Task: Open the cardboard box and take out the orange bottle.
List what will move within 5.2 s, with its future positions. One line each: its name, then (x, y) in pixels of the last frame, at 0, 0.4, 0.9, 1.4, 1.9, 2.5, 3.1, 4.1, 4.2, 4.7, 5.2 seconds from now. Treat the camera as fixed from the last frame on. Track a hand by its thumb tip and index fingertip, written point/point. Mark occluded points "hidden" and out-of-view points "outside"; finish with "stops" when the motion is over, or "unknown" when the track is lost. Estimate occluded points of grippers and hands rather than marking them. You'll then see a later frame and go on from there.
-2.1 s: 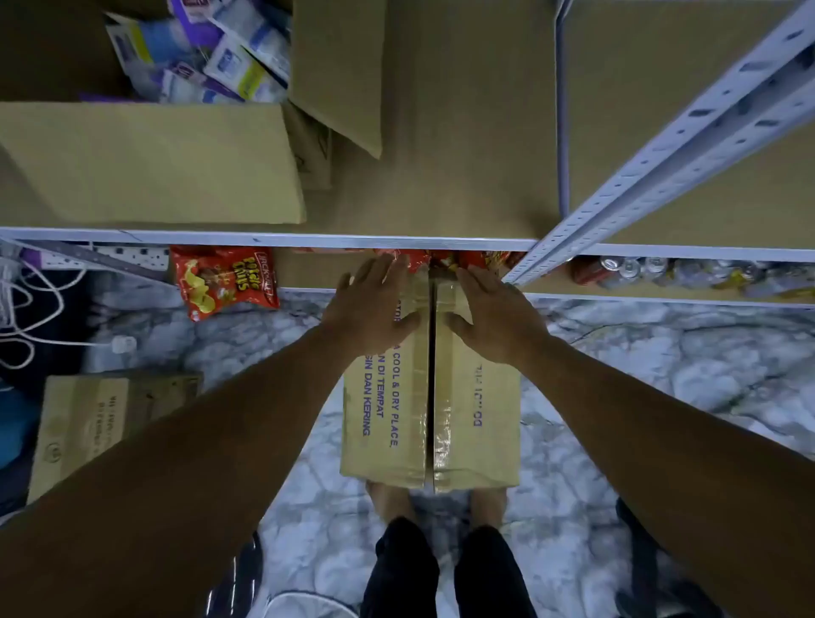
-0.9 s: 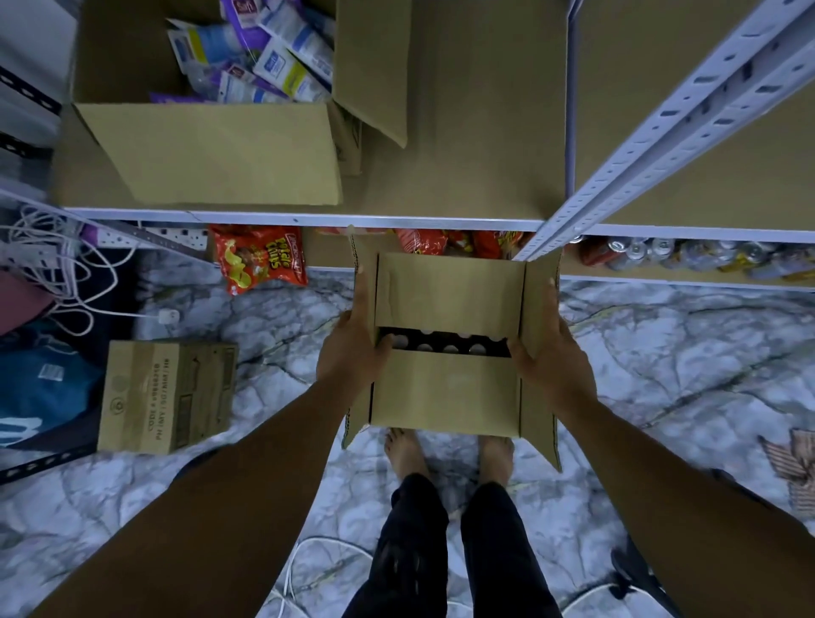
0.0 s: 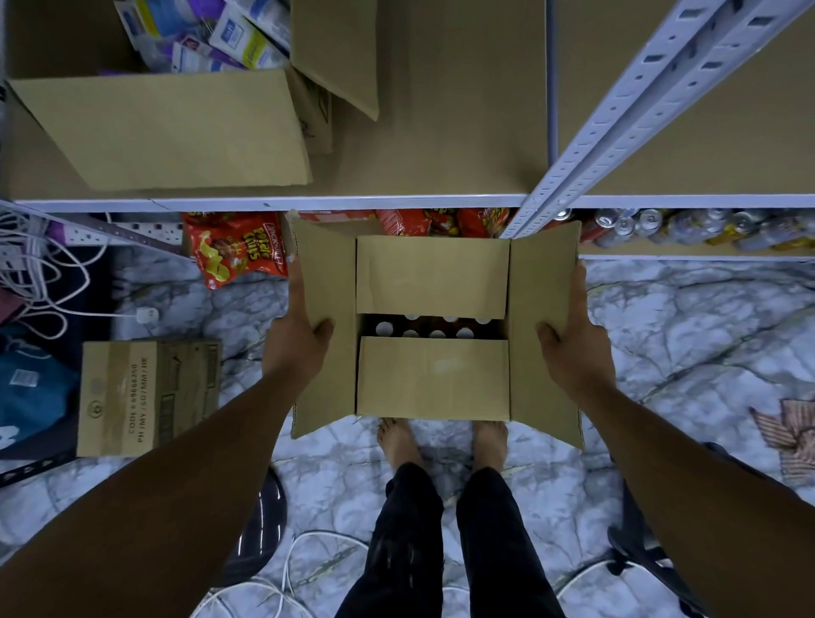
cardboard box of bottles: (433, 330) (434, 330) (464, 351) (590, 400) (813, 446) outside outside (807, 401) (808, 401) (792, 402) (760, 398)
left hand: (325, 318)/(285, 260) (326, 319)/(288, 258) (348, 320)/(324, 258) (461, 332)/(466, 252) (688, 338)/(758, 257) outside (813, 285)/outside (783, 318)/outside (786, 317)/outside (767, 316)/outside (751, 339)/(745, 316)
right hand: (547, 324)/(588, 266) (548, 322)/(588, 262) (588, 350)/(633, 287) (723, 437)/(809, 380) outside outside outside (809, 487)/outside (811, 487)/outside (804, 487)/outside (800, 484)/outside

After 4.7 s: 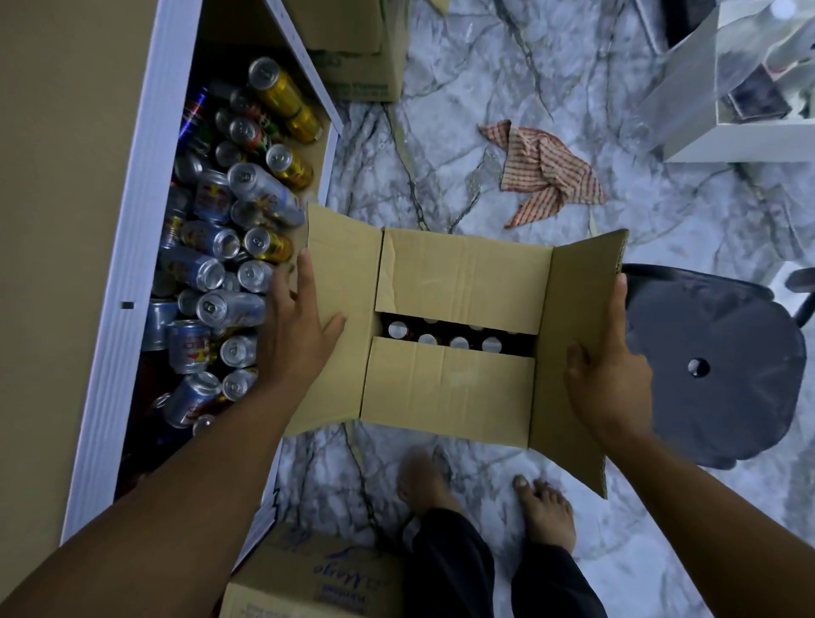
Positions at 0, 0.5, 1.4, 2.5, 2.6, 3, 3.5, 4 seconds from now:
cardboard box of bottles: (456, 338) (455, 340) (379, 313) (373, 314) (371, 315) (360, 319) (368, 317) (354, 325)
left hand: (342, 315)/(300, 250) (384, 307)/(361, 287) (304, 288)/(291, 271) (294, 287)/(287, 264) (293, 286)/(285, 264) (282, 286)/(274, 263) (292, 313)/(260, 298) (323, 370)/(263, 392)
right hand: (582, 346)/(632, 279) (579, 345)/(630, 279) (493, 306)/(535, 241) (445, 290)/(469, 261) (443, 293)/(467, 266) (428, 301)/(455, 274) (431, 303)/(460, 272) (387, 289)/(383, 233)

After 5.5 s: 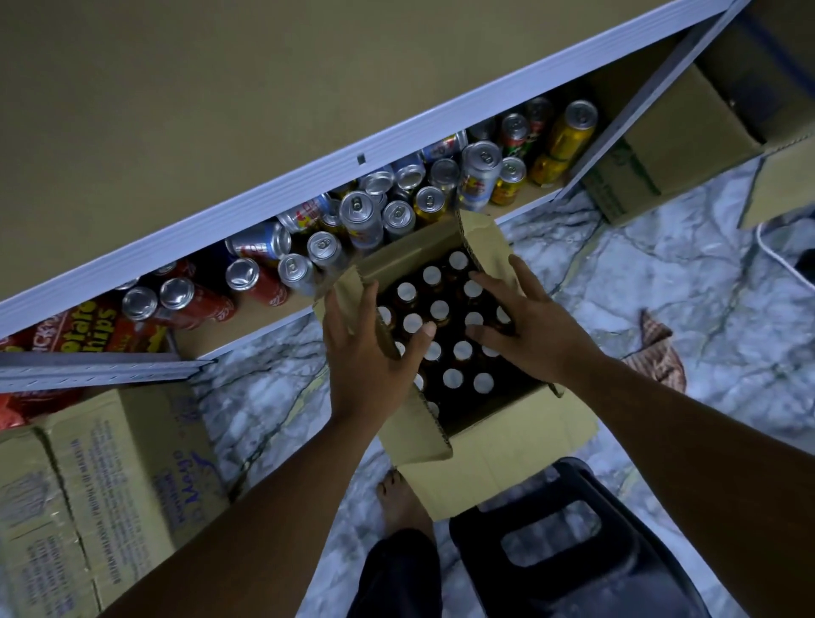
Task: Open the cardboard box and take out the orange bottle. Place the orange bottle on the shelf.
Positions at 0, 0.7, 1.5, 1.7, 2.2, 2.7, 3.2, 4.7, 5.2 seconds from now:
left hand: (428, 326)/(374, 283) (339, 382)/(244, 379) (389, 364)/(325, 337) (388, 363)/(326, 337) (391, 362)/(322, 339) (426, 330)/(409, 306) (419, 331)/(403, 321) unknown
right hand: (470, 329)/(471, 270) (535, 292)/(585, 221) (521, 329)/(536, 270) (521, 329)/(534, 270) (515, 328)/(534, 271) (462, 300)/(466, 262) (468, 299)/(465, 288) unknown

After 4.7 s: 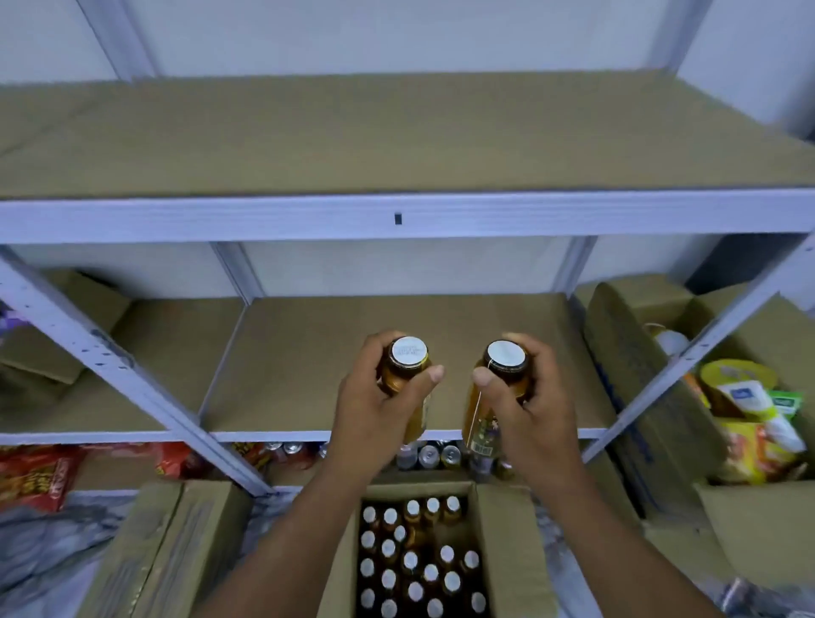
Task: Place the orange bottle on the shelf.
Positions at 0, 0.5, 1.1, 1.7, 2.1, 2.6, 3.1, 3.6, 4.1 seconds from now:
orange Oatside bottle: (404, 386) (244, 27) (194, 32) (228, 65) (245, 68) (272, 62) (276, 69) stops
orange Oatside bottle: (497, 395) outside (312, 6) (336, 56) (338, 57) (338, 64) (343, 52) (346, 53) (351, 68)
left hand: (439, 373)/(416, 347) outside outside (260, 109)/(187, 34) (278, 114)/(211, 32) (307, 113)/(240, 30) (304, 123)/(233, 35) (306, 124)/(237, 41) (303, 129)/(236, 45)
right hand: (479, 376)/(500, 345) outside outside (308, 100)/(365, 37) (316, 102)/(358, 50) (334, 116)/(373, 49) (316, 99)/(381, 38) (308, 94)/(380, 49) (345, 122)/(387, 54)

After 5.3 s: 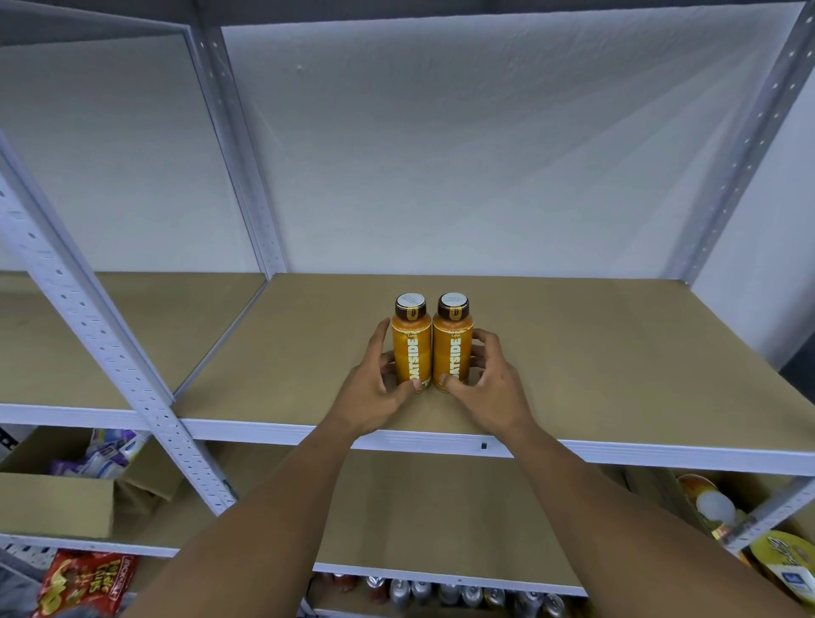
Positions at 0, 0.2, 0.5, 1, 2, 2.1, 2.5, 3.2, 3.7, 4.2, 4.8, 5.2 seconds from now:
orange Oatside bottle: (411, 342) (412, 341) (411, 341) (410, 342) (368, 335) (349, 330) (295, 301) (296, 258) stops
orange Oatside bottle: (452, 342) (452, 341) (451, 341) (452, 342) (407, 333) (385, 329) (328, 299) (323, 257) stops
left hand: (424, 382)/(387, 318) (428, 382)/(386, 316) (426, 382)/(387, 317) (428, 382)/(388, 318) (381, 338)/(369, 283) (360, 334)/(349, 280) (305, 305)/(289, 260) (303, 259)/(288, 220) (305, 253)/(290, 216) (305, 252)/(291, 216) (311, 265)/(269, 225) (331, 334)/(326, 318)
right hand: (437, 374)/(469, 330) (437, 374)/(469, 330) (438, 375)/(469, 330) (436, 376)/(469, 332) (394, 336)/(413, 283) (373, 332)/(393, 280) (318, 302)/(334, 257) (315, 257)/(328, 220) (316, 251)/(329, 216) (317, 250)/(329, 216) (313, 261)/(352, 217) (359, 328)/(369, 316)

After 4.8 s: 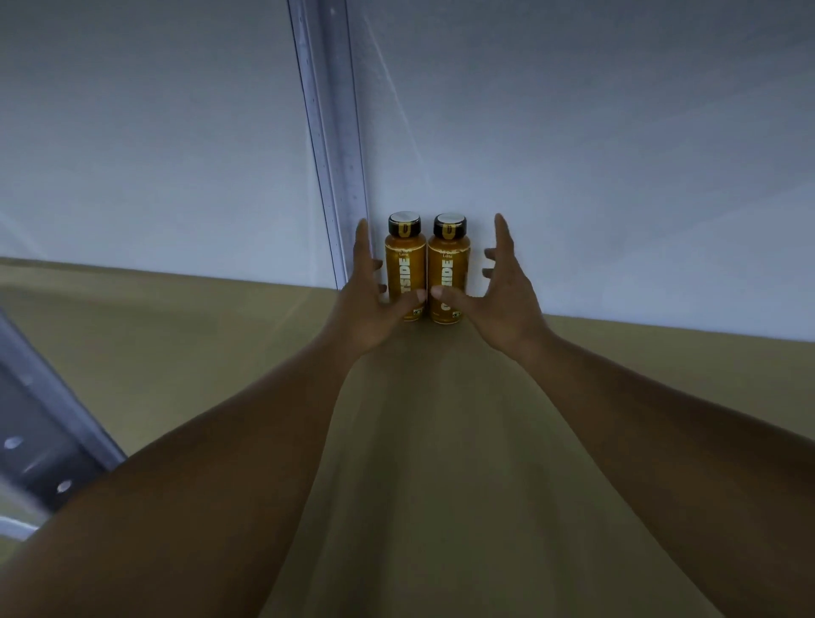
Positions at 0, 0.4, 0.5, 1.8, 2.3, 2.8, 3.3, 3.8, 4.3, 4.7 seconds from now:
left hand: (425, 289)/(365, 221) (463, 418)/(447, 382) (484, 469)/(469, 438) outside outside outside outside outside outside outside
right hand: (432, 285)/(497, 216) (510, 412)/(518, 384) (544, 468)/(551, 435) outside outside outside outside outside outside outside

